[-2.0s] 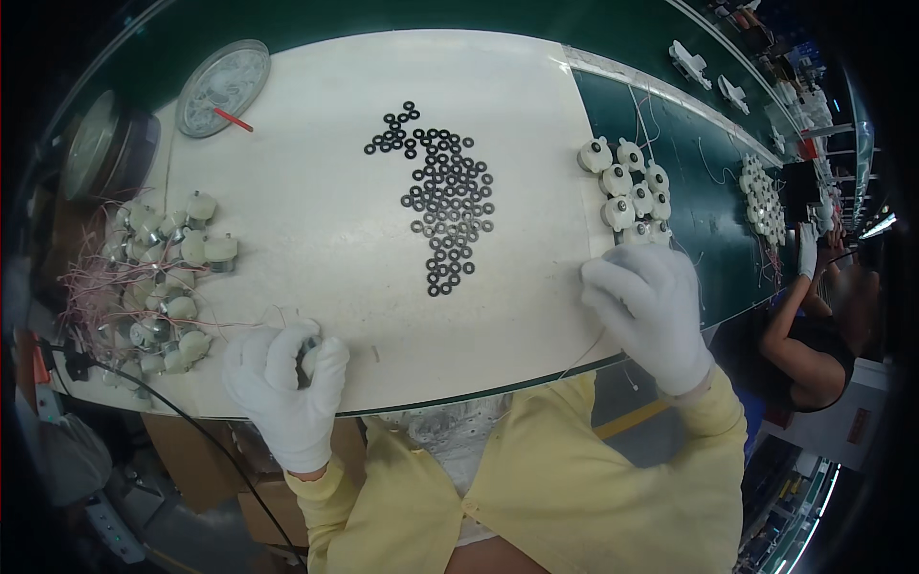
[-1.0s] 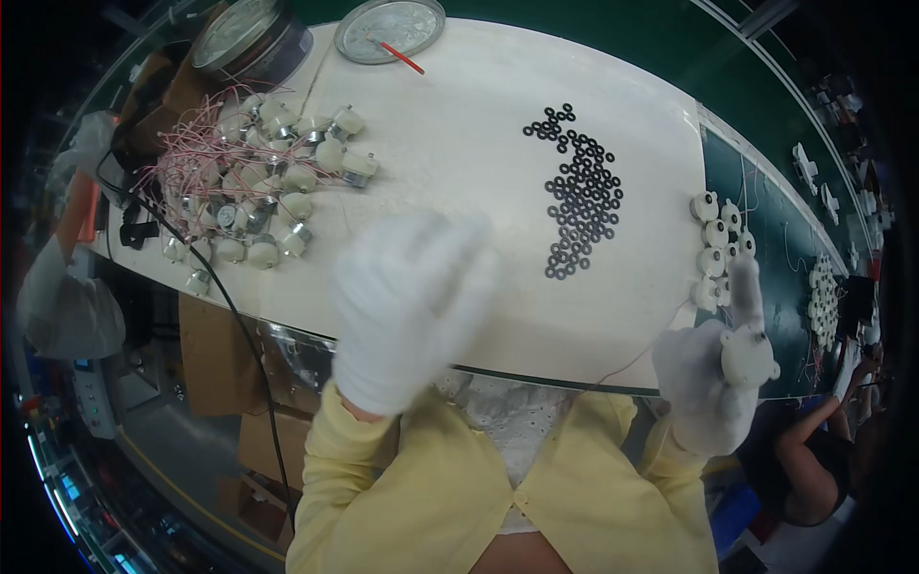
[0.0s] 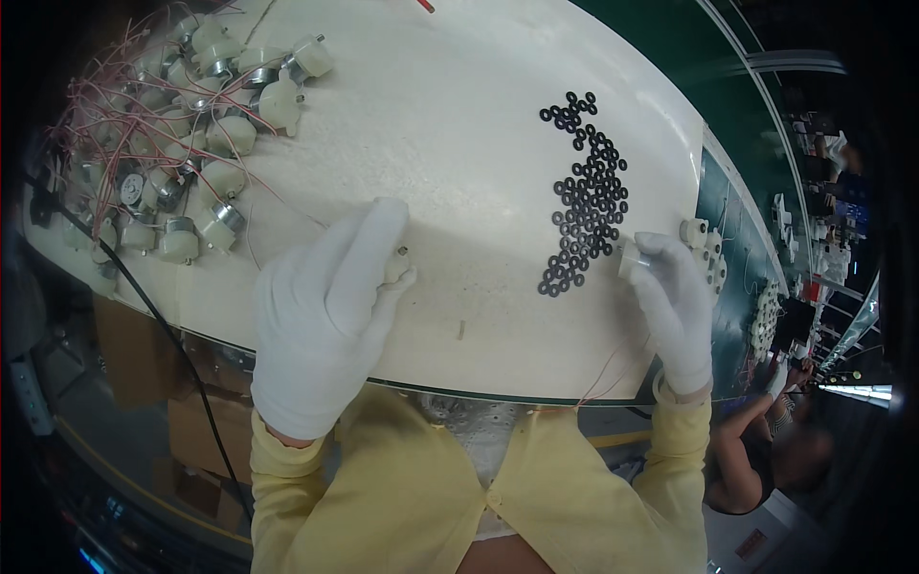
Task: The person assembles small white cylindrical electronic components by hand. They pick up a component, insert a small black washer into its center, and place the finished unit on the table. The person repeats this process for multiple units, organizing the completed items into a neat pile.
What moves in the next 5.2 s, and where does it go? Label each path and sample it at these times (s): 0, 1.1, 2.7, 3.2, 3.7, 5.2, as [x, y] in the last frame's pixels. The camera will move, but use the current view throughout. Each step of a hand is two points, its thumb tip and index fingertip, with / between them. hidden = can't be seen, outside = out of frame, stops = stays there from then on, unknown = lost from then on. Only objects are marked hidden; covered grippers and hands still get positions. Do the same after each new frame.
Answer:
white cylindrical motor with wires: [636, 261] [635, 268] [625, 328] [632, 310] [672, 289] [672, 289]
white cylindrical motor with wires: [395, 267] [397, 250] [370, 241] [374, 235] [369, 239] [362, 230]
left hand: [389, 278]/[392, 201] [384, 270]/[392, 188] [367, 252]/[371, 179] [369, 243]/[381, 175] [366, 242]/[377, 176] [359, 236]/[375, 169]
right hand: [634, 271]/[635, 238] [635, 286]/[638, 250] [616, 379]/[618, 351] [612, 316]/[648, 286] [699, 242]/[713, 208] [689, 228]/[685, 212]

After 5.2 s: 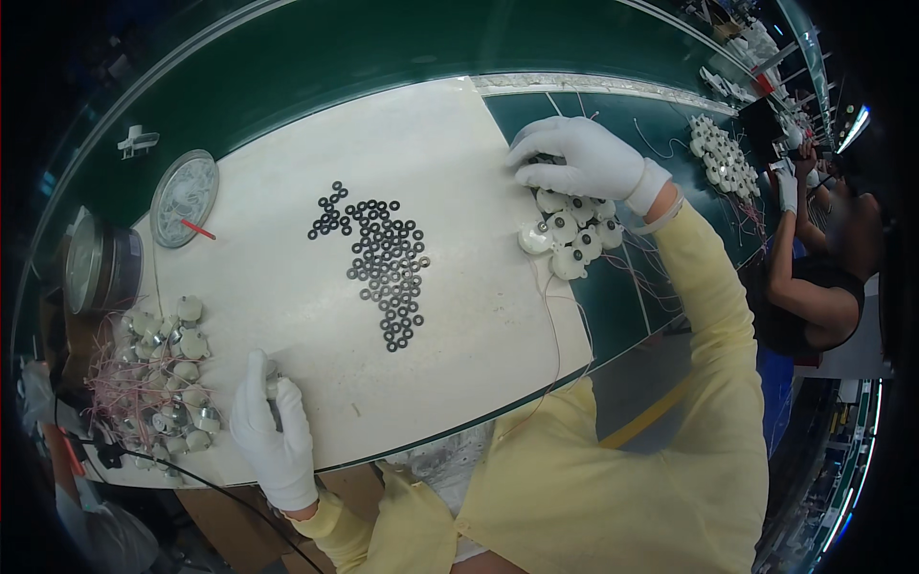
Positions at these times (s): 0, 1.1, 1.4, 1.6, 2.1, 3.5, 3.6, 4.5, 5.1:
white cylindrical motor with wires: [271, 385] [272, 383] [267, 383] [264, 386] [269, 399] [313, 322] [318, 252] [466, 232] [455, 257]
white cylindrical motor with wires: [189, 310] [189, 310] [189, 310] [189, 310] [189, 310] [189, 310] [189, 310] [258, 358] [313, 390]
left hand: [280, 386]/[254, 348] [284, 383]/[246, 350] [282, 379]/[241, 350] [279, 382]/[240, 355] [288, 398]/[243, 370] [447, 369]/[340, 275] [366, 365]/[269, 280] [215, 292]/[198, 282] [327, 390]/[282, 354]
right hand: [529, 174]/[520, 162] [579, 260]/[588, 186] [592, 269]/[629, 184] [622, 241]/[634, 197] [633, 249]/[628, 224] [320, 240]/[283, 294] [355, 176]/[288, 243] [464, 231]/[452, 216] [472, 257]/[436, 241]

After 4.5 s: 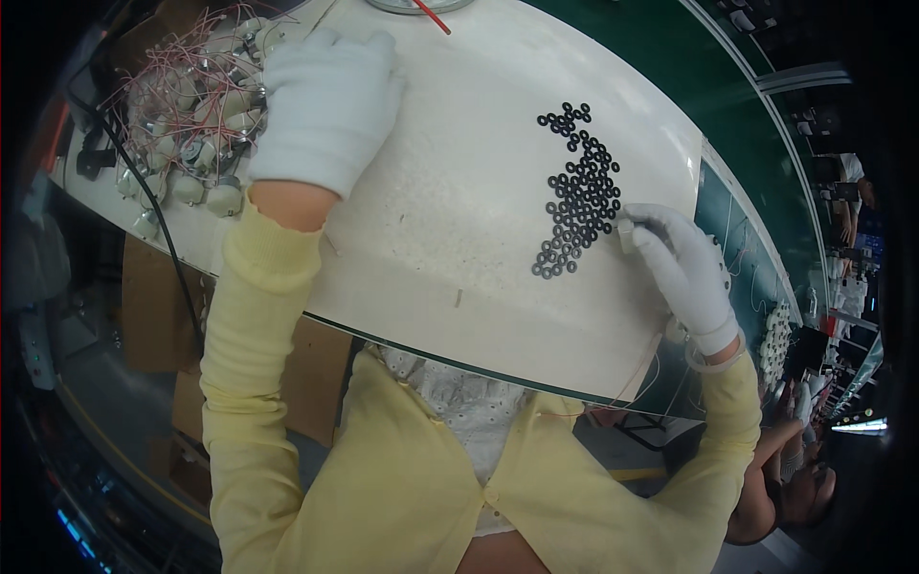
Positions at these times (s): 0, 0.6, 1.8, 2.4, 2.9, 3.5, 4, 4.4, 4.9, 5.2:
white cylindrical motor with wires: [633, 234] [622, 243] [594, 334] [614, 293] [674, 264] [691, 265] stops
white cylindrical motor with wires: [388, 169] [417, 243] [408, 250] [391, 242] [395, 240] [398, 259] [624, 304] [602, 327] [584, 335] [591, 315]
white cylindrical motor with wires: [329, 100] [329, 100] [329, 100] [329, 100] [329, 100] [329, 100] [329, 100] [370, 159] [422, 235] [422, 239]
left hand: [383, 76]/[376, 52] [421, 255]/[425, 186] [410, 265]/[425, 189] [398, 259]/[405, 186] [404, 256]/[411, 184] [421, 280]/[391, 208] [472, 209]/[466, 120] [399, 176]/[399, 129] [421, 245]/[432, 197] [419, 247]/[431, 197]
right hand: [637, 233]/[630, 213] [631, 256]/[625, 222] [603, 341]/[603, 304] [616, 314]/[624, 279] [658, 253]/[677, 255] [696, 250]/[712, 200] [578, 396]/[569, 259] [574, 351]/[588, 292] [571, 342]/[578, 289] [587, 339]/[600, 291]

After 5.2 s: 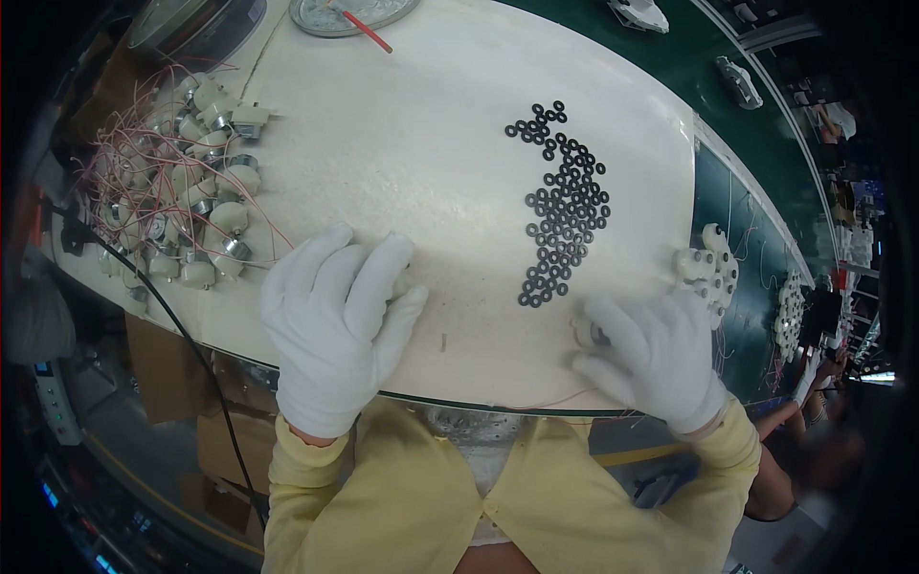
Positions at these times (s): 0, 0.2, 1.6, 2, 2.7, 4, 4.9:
white cylindrical motor with wires: [590, 330] [597, 308] [593, 314] [589, 317] [581, 339] [727, 233] [723, 235]
white cylindrical motor with wires: [401, 281] [399, 283] [406, 289] [407, 282] [381, 274] [366, 270] [368, 272]
left hand: [399, 289]/[400, 240] [400, 290]/[402, 239] [409, 293]/[404, 240] [404, 290]/[404, 238] [381, 280]/[383, 232] [373, 278]/[369, 233] [374, 279]/[373, 235]
right hand: [589, 355]/[598, 305] [593, 333]/[602, 297] [603, 326]/[599, 305] [611, 322]/[590, 301] [572, 355]/[594, 316] [730, 251]/[718, 213] [735, 236]/[728, 208]

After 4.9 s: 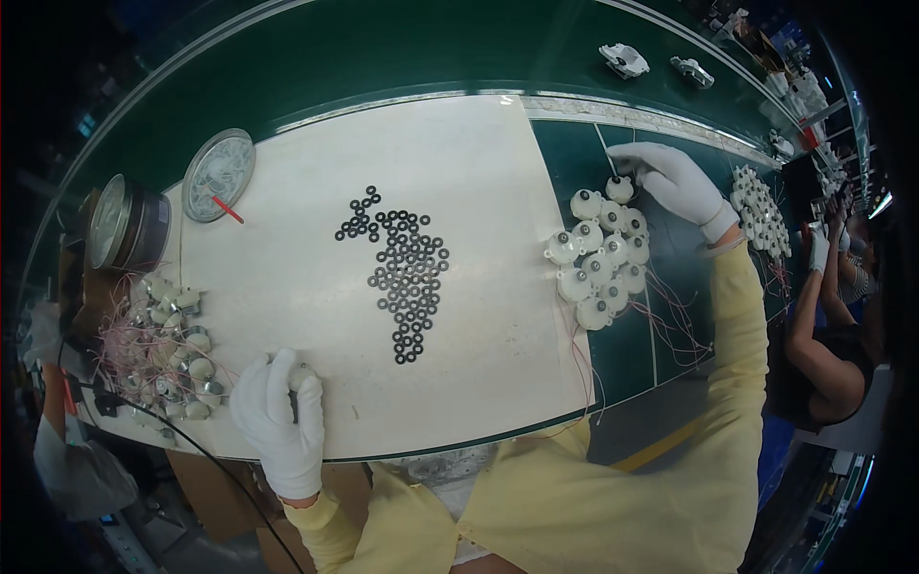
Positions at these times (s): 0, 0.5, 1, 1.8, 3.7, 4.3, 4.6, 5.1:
white cylindrical motor with wires: [300, 377] [302, 378] [307, 368] [272, 437] [461, 303] [462, 300] [464, 300] [477, 312]
white cylindrical motor with wires: [188, 300] [188, 300] [188, 300] hidden [323, 397] stops
left hand: [307, 381]/[285, 353] [311, 380]/[286, 352] [321, 369]/[291, 339] [306, 432]/[214, 413] [323, 423]/[318, 379] stops
right hand: [634, 181]/[612, 159] [633, 187]/[616, 174] [432, 452]/[419, 411] [340, 524]/[260, 417] [482, 311]/[454, 291] [480, 318]/[453, 287] [485, 310]/[462, 295] [496, 314]/[479, 303]

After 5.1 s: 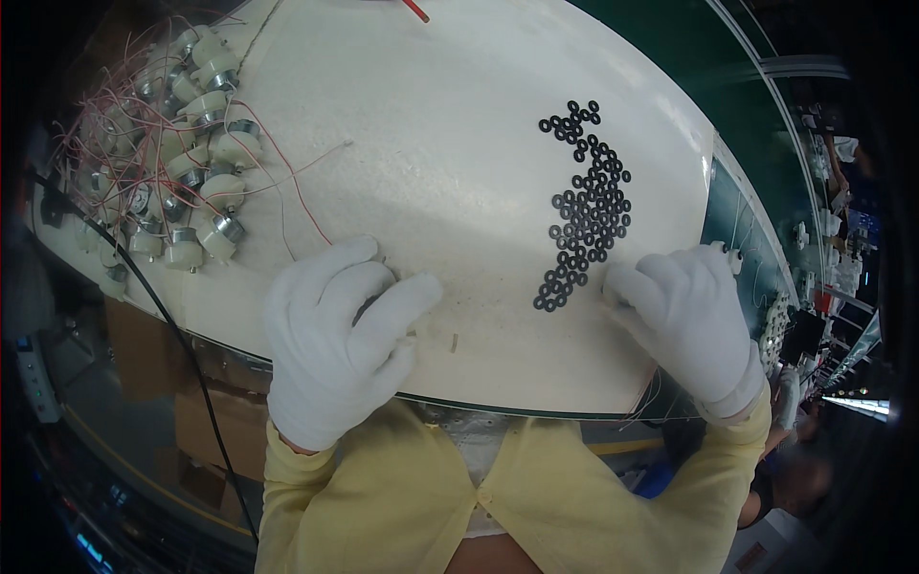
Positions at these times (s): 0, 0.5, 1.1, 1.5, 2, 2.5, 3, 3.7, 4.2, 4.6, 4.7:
white cylindrical motor with wires: [617, 291] [613, 307] [625, 298] [740, 347] [731, 274] [732, 269] hidden hidden hidden hidden hidden
white cylindrical motor with wires: [388, 298] [399, 311] [389, 311] [377, 304] [363, 296] [352, 311] [630, 232] [760, 381] [618, 300] [626, 293] [622, 288]
white cylindrical motor with wires: [221, 237] [221, 237] [221, 237] [221, 237] [221, 237] [221, 237] [221, 237] [224, 242] [287, 256] [338, 268] [336, 282]
left hand: [376, 329]/[420, 283] [377, 324]/[416, 282] [371, 315]/[399, 278] [361, 315]/[391, 276] [350, 308]/[373, 265] [359, 326]/[329, 257] [621, 311]/[676, 255] [240, 235]/[214, 201] [329, 269]/[339, 231] [351, 261]/[329, 191] [361, 278]/[329, 205]
right hand: [623, 300]/[627, 285] [619, 309]/[619, 277] [625, 311]/[624, 268] [727, 356]/[737, 326] [736, 292]/[740, 260] [750, 285]/[749, 270] [648, 323]/[621, 184] [762, 363]/[719, 337] [616, 310]/[621, 280] [638, 291]/[621, 264] [628, 292]/[617, 260]

